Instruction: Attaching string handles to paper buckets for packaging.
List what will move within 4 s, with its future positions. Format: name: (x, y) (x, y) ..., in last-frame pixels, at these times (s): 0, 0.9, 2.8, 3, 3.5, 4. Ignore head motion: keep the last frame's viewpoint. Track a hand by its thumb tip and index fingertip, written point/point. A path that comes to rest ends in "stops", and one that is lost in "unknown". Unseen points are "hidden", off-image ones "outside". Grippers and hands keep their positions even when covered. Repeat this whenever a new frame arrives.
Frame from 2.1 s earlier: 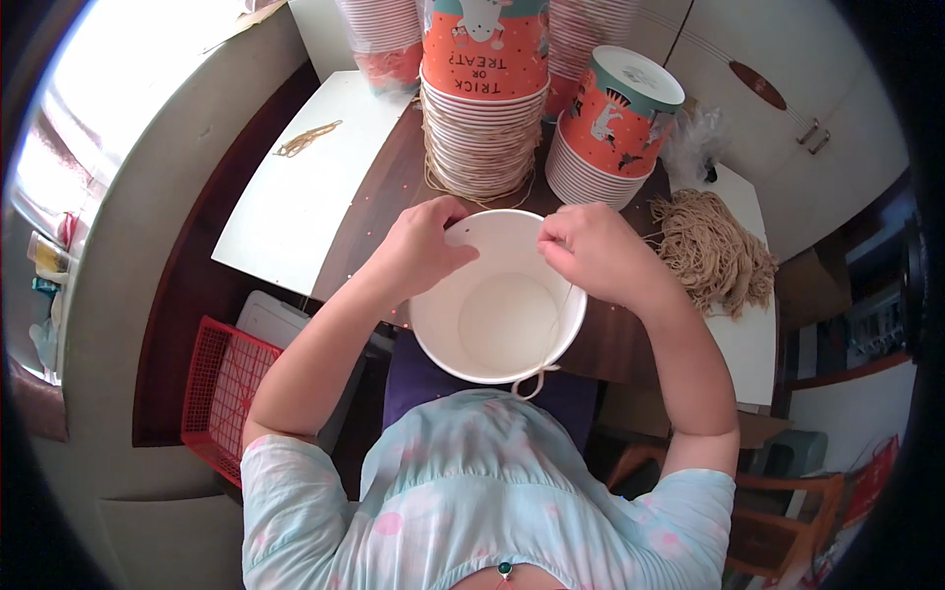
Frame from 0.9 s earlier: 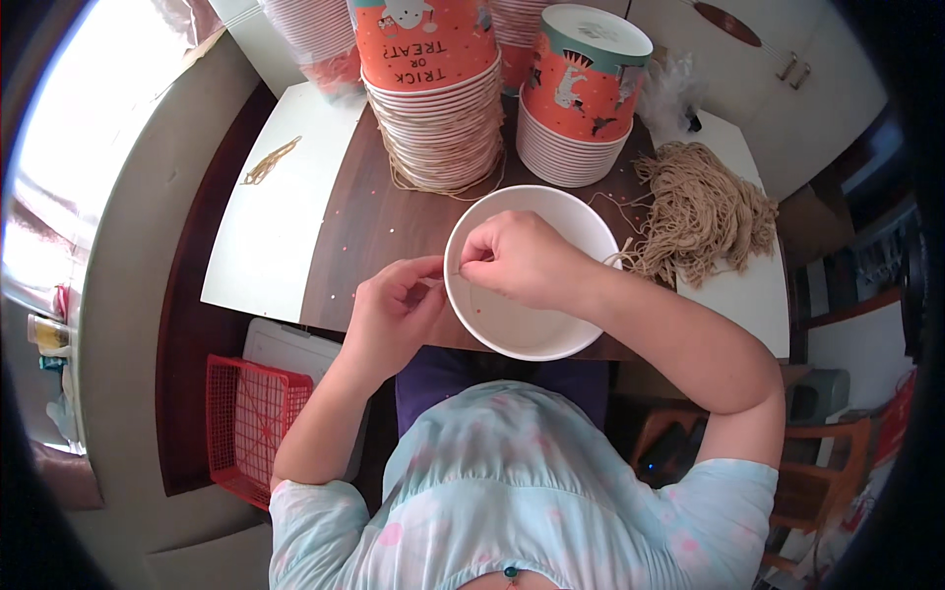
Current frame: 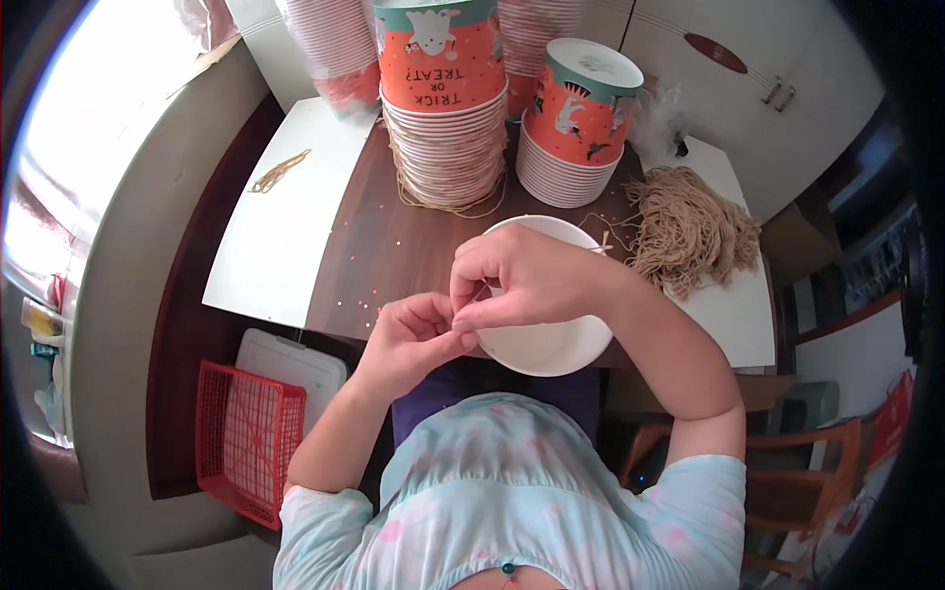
orange Halloween paper bucket: (543, 307) (529, 291) (441, 249) (453, 248) (482, 252) (451, 252)
tan twine string: (595, 249) (539, 296) (433, 293) (449, 280) (473, 261) (428, 274)
left hand: (464, 330)/(471, 319) (459, 346)/(453, 338) (435, 338)/(428, 339) (443, 343)/(434, 341) (450, 343)/(448, 328) (439, 340)/(438, 334)
right hand: (470, 324)/(470, 312) (495, 355)/(492, 339) (462, 328)/(447, 320) (464, 329)/(449, 322) (474, 324)/(452, 319) (482, 320)/(466, 323)

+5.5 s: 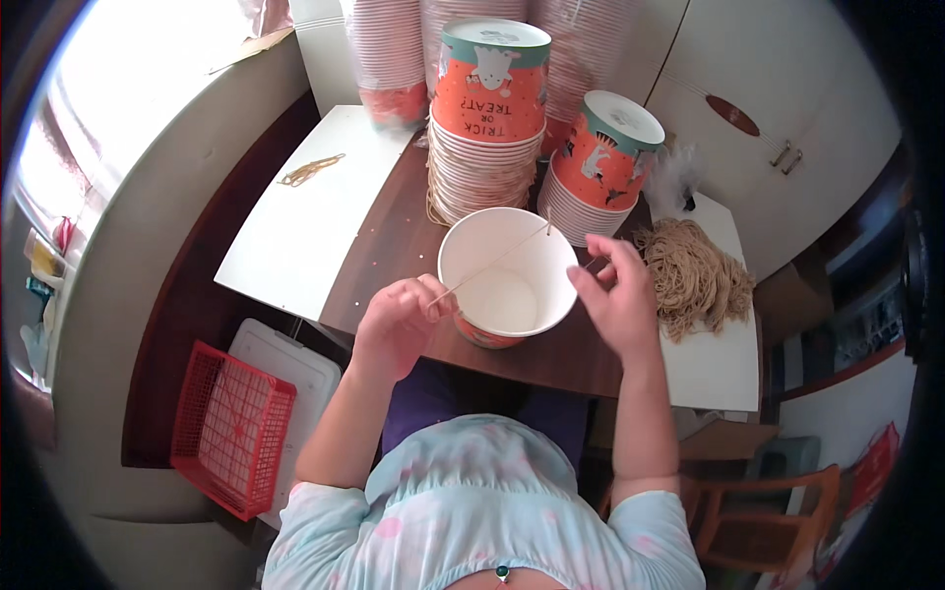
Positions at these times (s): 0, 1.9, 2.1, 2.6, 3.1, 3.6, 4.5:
orange Halloween paper bucket: (506, 277) (495, 79) stops
orange Halloween paper bucket: (608, 150) (627, 112) (683, 27) (534, 241) (512, 280) (514, 274) (515, 287)
tan twine string: hidden hidden hidden hidden (588, 258) (621, 296) (469, 272)
left hand: (410, 290)/(424, 311) (599, 216)/(565, 158) (590, 214)/(564, 166) (521, 306)/(513, 283) (518, 354)/(522, 335) (554, 349)/(553, 333) (427, 279)/(432, 264)
right hand: (574, 271)/(592, 237) (639, 96)/(660, 77) (729, 53)/(752, 55) (616, 282)/(609, 274) (601, 264)/(601, 258) (575, 331)/(576, 321) (481, 272)/(483, 271)

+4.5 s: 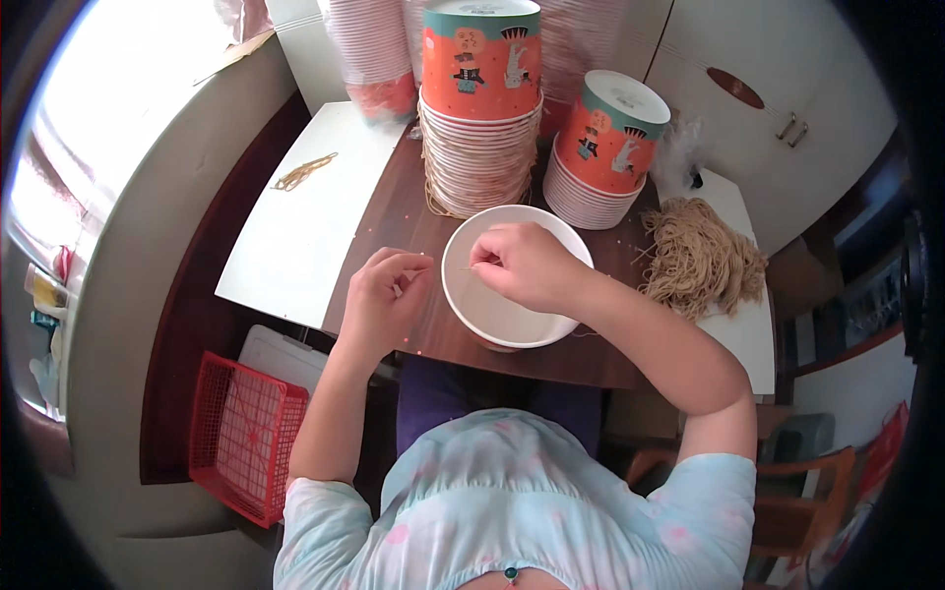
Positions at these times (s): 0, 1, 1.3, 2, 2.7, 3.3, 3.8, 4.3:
orange Halloween paper bucket: (517, 280) (518, 280) (518, 279) (541, 273) (536, 277) (528, 292) (453, 275) (479, 271)
tan twine string: (468, 268) (455, 266) (452, 266) (479, 315) (523, 337) (505, 371) (467, 368) (467, 357)
left hand: (424, 278)/(429, 262) (438, 278)/(442, 260) (438, 278)/(442, 258) (464, 335)/(465, 331) (508, 367)/(523, 349) (493, 379)/(496, 374) (461, 363)/(458, 358) (452, 361)/(453, 356)
right hand: (481, 268)/(483, 266) (470, 261)/(474, 262) (467, 265)/(472, 264) (518, 358)/(530, 317) (500, 414)/(492, 409) (524, 386)/(523, 380) (490, 361)/(467, 350) (486, 345)/(465, 346)

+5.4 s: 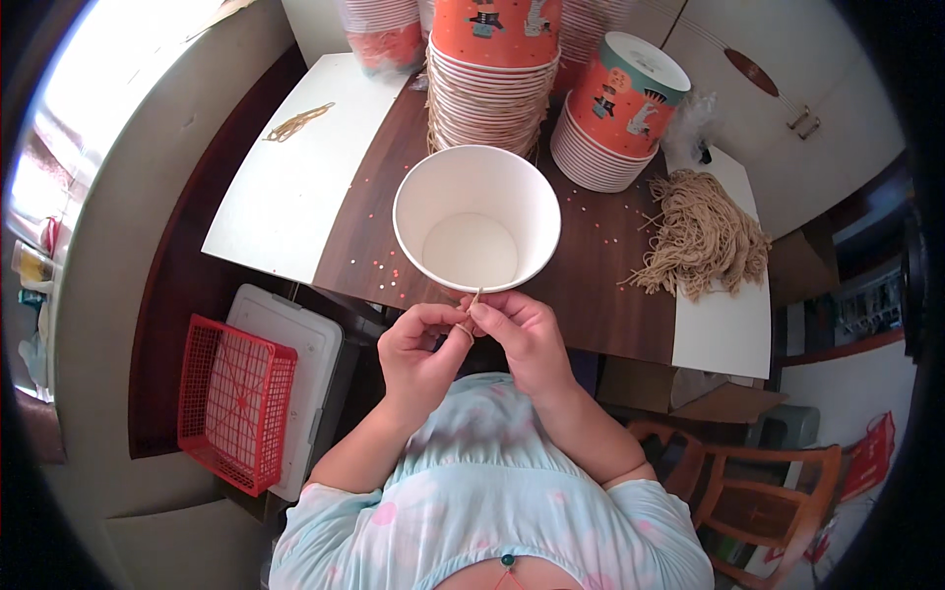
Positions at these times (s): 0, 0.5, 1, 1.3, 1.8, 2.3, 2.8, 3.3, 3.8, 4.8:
orange Halloween paper bucket: (475, 220) (474, 221) (466, 224) (463, 226) (459, 218) (462, 217) (463, 215) (463, 210) (429, 260) (493, 252)
tan twine string: (470, 314) (468, 313) (471, 311) (470, 312) (464, 306) (482, 317) (484, 304) (479, 320) (502, 349) (469, 228)
left hand: (463, 324)/(462, 317) (462, 319)/(462, 311) (450, 323)/(457, 312) (458, 327)/(461, 313) (457, 329)/(456, 328) (456, 335)/(461, 340) (470, 324)/(481, 327) (459, 373)/(466, 378) (470, 389)/(480, 392) (353, 208)/(360, 229)
right hand: (479, 306)/(464, 302) (479, 307)/(465, 297) (475, 323)/(469, 315) (476, 326)/(468, 317) (470, 305)/(457, 308) (499, 286)/(502, 288) (494, 295)/(496, 305) (500, 336)/(500, 305) (494, 337)/(489, 306) (593, 278)/(570, 237)

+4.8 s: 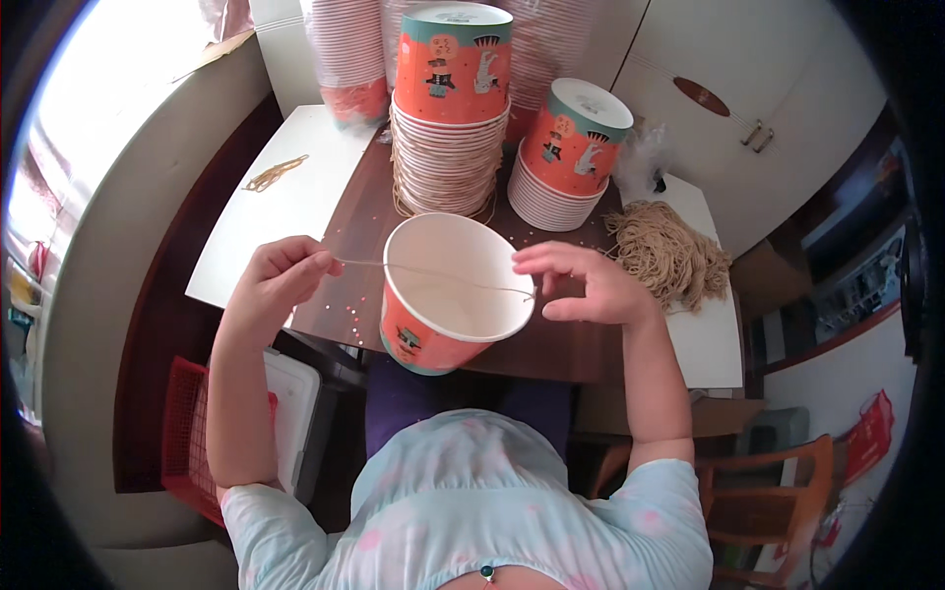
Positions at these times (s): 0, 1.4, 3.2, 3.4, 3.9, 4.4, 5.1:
orange Halloween paper bucket: (453, 292) (421, 328) (499, 311) (499, 312) (501, 314) (533, 313) (539, 313)
tan twine string: (431, 271) (403, 316) (537, 372) (538, 375) (548, 370) (487, 286) (590, 275)
left hand: (329, 255)/(336, 273) (374, 354)/(348, 297) (453, 260)/(455, 252) (452, 256)/(445, 255) (464, 265)/(453, 251) (458, 287)/(467, 285) (463, 295)/(471, 284)
right hand: (547, 310)/(524, 275) (414, 312)/(417, 308) (536, 262)/(537, 260) (536, 261)/(536, 259) (535, 261)/(535, 257) (502, 287)/(501, 286) (485, 288)/(482, 287)

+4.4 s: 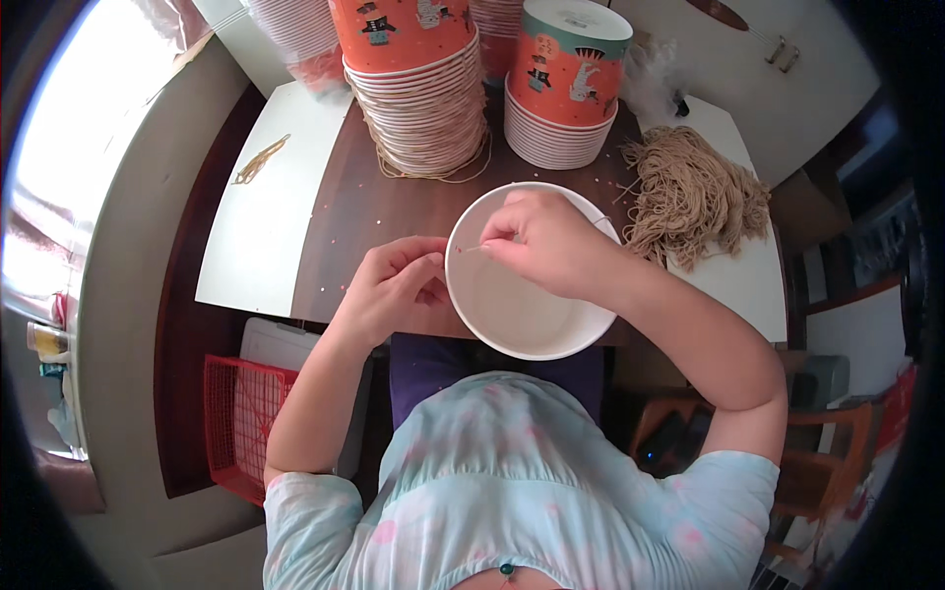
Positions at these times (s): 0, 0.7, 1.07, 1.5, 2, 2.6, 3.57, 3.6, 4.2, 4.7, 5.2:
orange Halloween paper bucket: (532, 274) (540, 274) (549, 272) (546, 301) (535, 291) (509, 299) (401, 237) (401, 237) (402, 233) (394, 238) (407, 228)
tan twine string: (472, 249) (598, 223) (480, 276) (460, 292) (463, 317) (470, 346) (401, 258) (402, 258) (408, 250) (398, 251) (395, 261)
left hand: (440, 255)/(455, 250) (448, 263)/(458, 248) (444, 292)/(445, 295) (449, 282)/(461, 285) (443, 317)/(447, 321) (432, 348)/(426, 345) (429, 324)/(422, 318) (429, 326)/(422, 320) (427, 326)/(426, 314) (430, 330)/(427, 324) (402, 328)/(406, 325)
right hand: (488, 249)/(490, 247) (472, 252)/(471, 250) (517, 307)/(516, 272) (467, 291)/(474, 277) (492, 353)/(496, 343) (462, 388)/(462, 383) (454, 309)/(436, 304) (454, 308)/(435, 303) (449, 307)/(431, 308) (444, 307)/(427, 307) (451, 299)/(450, 291)

